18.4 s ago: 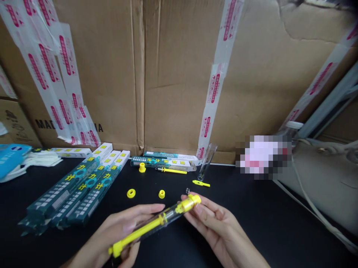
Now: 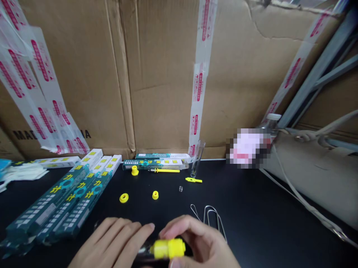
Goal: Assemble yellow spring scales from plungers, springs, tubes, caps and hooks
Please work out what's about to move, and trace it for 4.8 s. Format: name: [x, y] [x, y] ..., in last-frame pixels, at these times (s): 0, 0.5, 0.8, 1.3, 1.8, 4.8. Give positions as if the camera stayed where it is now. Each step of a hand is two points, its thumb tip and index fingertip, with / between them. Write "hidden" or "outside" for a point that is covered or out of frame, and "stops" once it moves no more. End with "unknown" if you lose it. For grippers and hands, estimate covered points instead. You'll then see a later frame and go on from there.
yellow spring scale with clear tube: [140, 252] [133, 249] [131, 252] [129, 254] [127, 252] [118, 256]
right hand: outside/[168, 238] [156, 261]/[158, 233] [159, 261]/[158, 232] [158, 258]/[156, 234] [162, 263]/[160, 208] unknown

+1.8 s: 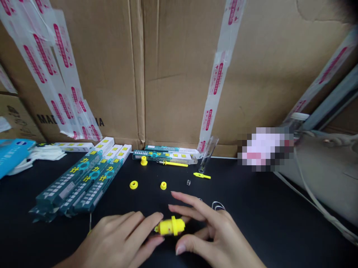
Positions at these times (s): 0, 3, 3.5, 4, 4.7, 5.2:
yellow spring scale with clear tube: [139, 232] [130, 234] [128, 237] [133, 245] stops
U-shaped metal wire handle: [218, 206] hidden hidden [178, 245] [182, 229] [181, 225]
left hand: [160, 240]/[162, 220] [167, 247]/[148, 240] [161, 241]/[151, 244] [170, 246]/[155, 255] [164, 238]/[164, 248] unknown

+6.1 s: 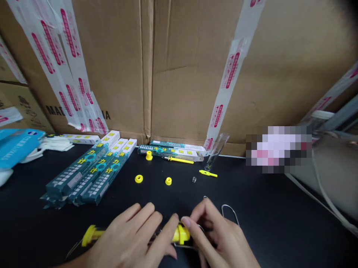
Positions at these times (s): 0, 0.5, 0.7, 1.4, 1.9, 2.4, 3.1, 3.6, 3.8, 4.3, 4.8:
yellow spring scale with clear tube: [137, 235] [138, 229] [139, 227] [136, 232] [138, 226] [161, 210] [168, 208] [176, 197] [181, 190] [177, 199] [175, 199]
U-shaped metal wire handle: [187, 241] [183, 234] [182, 233] [178, 227] [175, 222] [204, 209] [216, 208] [228, 199] [232, 190] [226, 198] [217, 192]
left hand: [177, 241]/[176, 218] [173, 238]/[169, 221] [172, 236]/[168, 221] [169, 238]/[170, 222] [171, 236]/[166, 215] [148, 215]/[142, 208] [143, 210]/[149, 187] unknown
right hand: [184, 212]/[190, 230] [174, 249]/[167, 215] [175, 247]/[168, 215] [190, 228]/[168, 213] [187, 226]/[169, 214] [193, 220]/[191, 202] [206, 204]/[199, 195] [211, 192]/[204, 185] [218, 184]/[211, 179] [212, 192]/[205, 185] [222, 178]/[201, 180]

